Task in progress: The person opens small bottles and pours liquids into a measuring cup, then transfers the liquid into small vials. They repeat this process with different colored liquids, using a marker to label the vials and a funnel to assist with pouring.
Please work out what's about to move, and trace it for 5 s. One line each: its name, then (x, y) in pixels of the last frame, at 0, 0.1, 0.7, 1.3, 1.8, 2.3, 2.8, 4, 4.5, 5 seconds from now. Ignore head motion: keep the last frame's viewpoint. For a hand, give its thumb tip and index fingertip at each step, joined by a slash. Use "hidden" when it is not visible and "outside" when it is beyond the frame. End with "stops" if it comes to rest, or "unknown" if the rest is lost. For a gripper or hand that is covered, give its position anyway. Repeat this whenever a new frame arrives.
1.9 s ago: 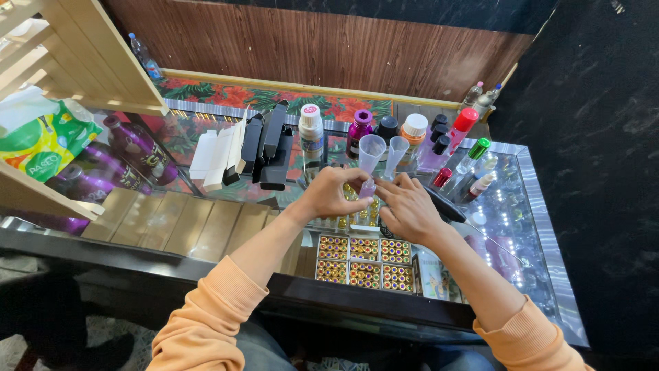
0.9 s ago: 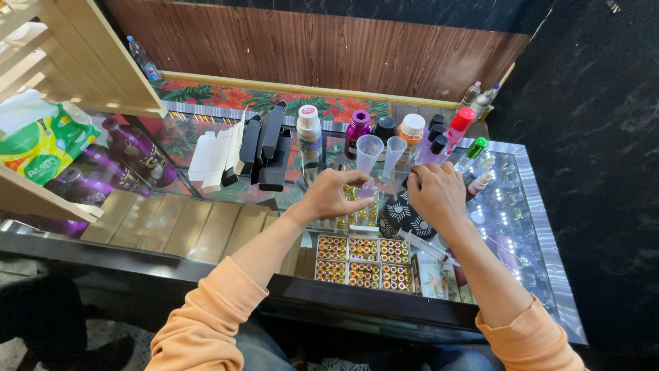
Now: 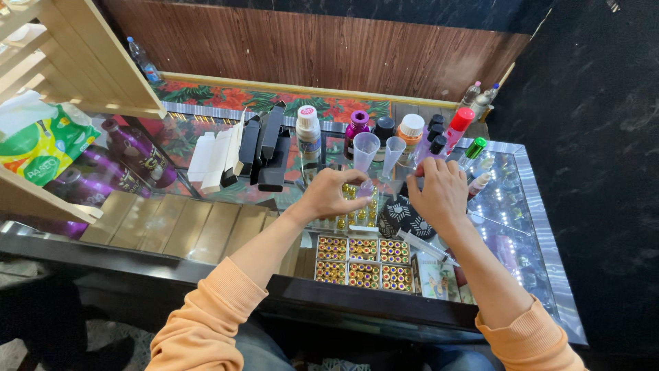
silver spray pump: hidden hidden (415, 172) (401, 177) (387, 185) (385, 185) (385, 187) hidden hidden hidden
left hand: (369, 199)/(369, 184) (369, 199)/(369, 183) (372, 202)/(375, 185) (375, 201)/(379, 185) (375, 201)/(378, 182) (375, 201)/(377, 183) (376, 204)/(379, 185) (383, 204)/(386, 191) (382, 202)/(381, 214) (386, 207)/(386, 191)
right hand: (411, 177)/(421, 177) (416, 175)/(424, 175) (415, 172)/(408, 169) (399, 181)/(397, 173) (387, 193)/(388, 167) (383, 195)/(386, 176) (384, 190)/(389, 184) (387, 175)/(404, 200) (379, 185)/(398, 200) (387, 176)/(405, 201)

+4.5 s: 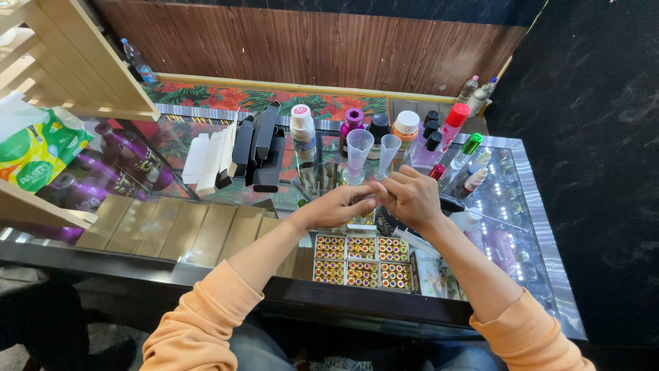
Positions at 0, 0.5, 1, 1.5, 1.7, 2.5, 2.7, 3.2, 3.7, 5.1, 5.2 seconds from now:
metallic red cap: (437, 172) (437, 172) (437, 172) (424, 173) (418, 173) (397, 173) (391, 175) (385, 177) (385, 181) (369, 183) (365, 184)
left hand: (377, 201)/(377, 212) (382, 205)/(381, 189) (382, 202)/(378, 183) (380, 203)/(374, 187) (380, 203)/(372, 185) (377, 198)/(372, 184) (376, 196)/(374, 182) (376, 194)/(376, 178) (375, 195)/(375, 179) (376, 202)/(369, 185) (370, 204)/(365, 187)
right hand: (374, 183)/(393, 197) (383, 173)/(401, 198) (385, 172)/(403, 199) (424, 168)/(436, 166) (425, 171)/(438, 169) (405, 172)/(400, 165) (401, 178)/(393, 166) (390, 178)/(389, 161) (388, 175)/(397, 177) (367, 198)/(371, 185) (366, 198)/(367, 183)

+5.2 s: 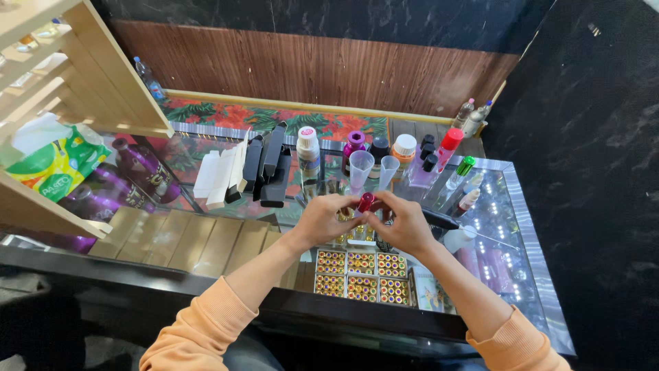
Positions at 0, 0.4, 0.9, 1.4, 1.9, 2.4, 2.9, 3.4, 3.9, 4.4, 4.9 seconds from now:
small glass perfume bottle: (361, 214) (338, 201) (343, 208) (424, 201) (445, 186) (440, 180) (444, 174) (437, 179) stops
metallic red cap: (366, 202) (339, 185) (348, 194) (427, 186) (453, 172) (445, 167) (450, 160) (446, 164) stops
small dropper bottle with blue nozzle: (472, 185) (472, 185) (472, 185) (472, 185) (472, 185) (472, 185) (472, 185) (472, 185) (472, 185) (396, 182) (384, 182)
small white dropper cap: (478, 178) (478, 178) (478, 178) (478, 178) (478, 178) (478, 178) (478, 178) (478, 178) (478, 178) (402, 173) (389, 175)
left hand: (370, 221)/(366, 205) (344, 207)/(338, 190) (348, 212)/(346, 195) (407, 212)/(415, 188) (424, 199)/(429, 190) (432, 201)/(428, 193) (430, 206)/(426, 198) (388, 209)/(381, 212) (390, 209)/(391, 204) (385, 186)/(391, 183) (376, 182)/(381, 179)
right hand: (366, 215)/(367, 200) (363, 216)/(366, 210) (364, 216)/(367, 204) (414, 191)/(425, 190) (441, 183)/(451, 176) (441, 184)/(448, 155) (437, 178)/(454, 145) (398, 191)/(405, 192) (414, 187)/(426, 191) (407, 175)/(410, 166) (396, 174)/(396, 168)

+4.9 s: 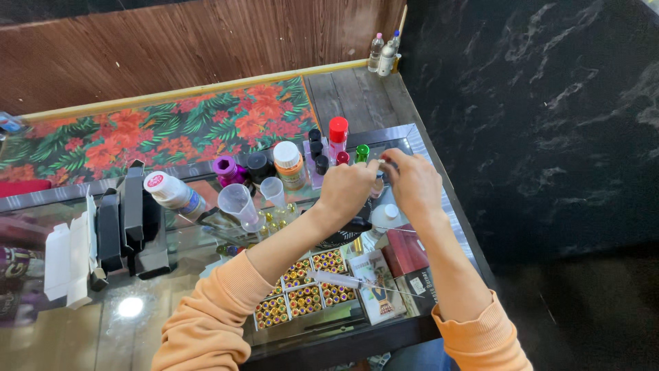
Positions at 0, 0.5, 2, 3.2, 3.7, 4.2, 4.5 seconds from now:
small dropper bottle with blue nozzle: (373, 171) (365, 191) (365, 204) (374, 194) (385, 183) (396, 183) (399, 175)
small white dropper cap: (377, 164) (377, 182) (384, 194) hidden hidden hidden hidden
large clear plastic measuring cup: (240, 207) (240, 207) (240, 207) (240, 207) (349, 175) (343, 187) (350, 200)
left hand: (364, 174)/(369, 170) (365, 205)/(352, 202) (362, 206)/(370, 204) (360, 202)/(349, 207) (353, 185)/(332, 162) (344, 194)/(342, 172) (348, 205)/(347, 179)
right hand: (385, 165)/(384, 158) (376, 180)/(382, 178) (383, 194)/(377, 187) (374, 197)/(372, 184) (385, 184)/(385, 173) (392, 184)/(390, 173) (401, 181)/(402, 159)

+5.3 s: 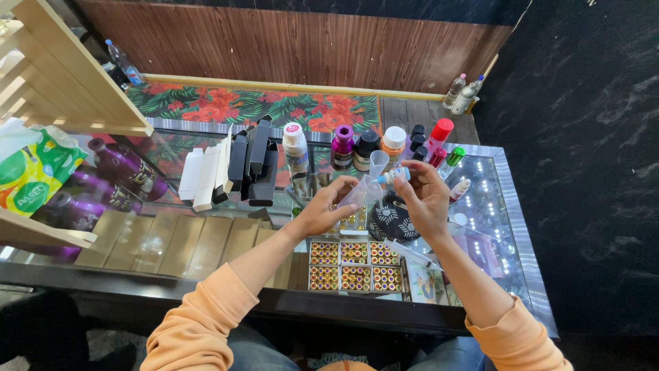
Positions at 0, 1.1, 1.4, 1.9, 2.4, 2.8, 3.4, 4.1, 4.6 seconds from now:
small dropper bottle with blue nozzle: (397, 175) (395, 176) (395, 175) (395, 176) (397, 175) (404, 172) (400, 175) (377, 188) (365, 191)
large clear plastic measuring cup: (359, 196) (358, 197) (358, 198) (358, 198) (358, 192) (349, 176) (348, 170) stops
left hand: (359, 206)/(360, 185) (361, 209)/(364, 186) (362, 209)/(364, 187) (363, 210)/(365, 187) (361, 207)/(362, 181) (354, 188)/(350, 163) (353, 186)/(344, 152) (366, 204)/(359, 191) (366, 201)/(364, 183)
right hand: (397, 179)/(403, 163) (394, 180)/(401, 161) (393, 180)/(402, 162) (394, 179)/(403, 161) (399, 179)/(405, 163) (404, 180)/(406, 161) (397, 185)/(400, 167) (374, 197)/(380, 179) (385, 184)/(382, 178)

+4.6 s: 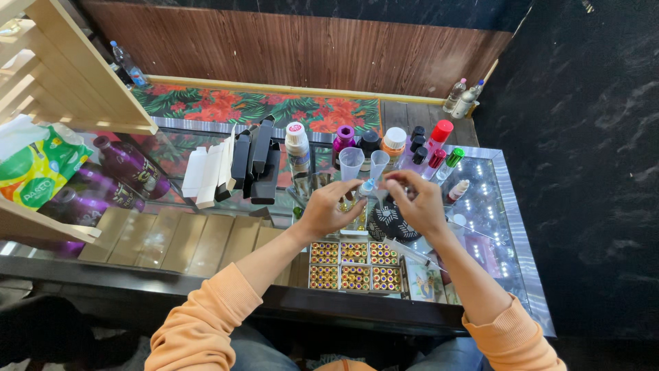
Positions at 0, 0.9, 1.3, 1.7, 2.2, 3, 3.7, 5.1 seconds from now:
small white dropper cap: hidden hidden (382, 183) (370, 192) (373, 192) (375, 199) (376, 196) hidden
left hand: (366, 199)/(364, 182) (365, 202)/(364, 183) (364, 203)/(366, 185) (363, 204)/(367, 186) (363, 205)/(367, 188) (364, 210)/(370, 192) (366, 208)/(367, 194) (353, 194)/(337, 195)
right hand: (385, 183)/(383, 178) (409, 184)/(403, 185) (389, 180)/(382, 178) (381, 191)/(373, 183) (376, 198)/(384, 191) (374, 203)/(375, 190) (373, 194)/(379, 194) (425, 177)/(438, 182)

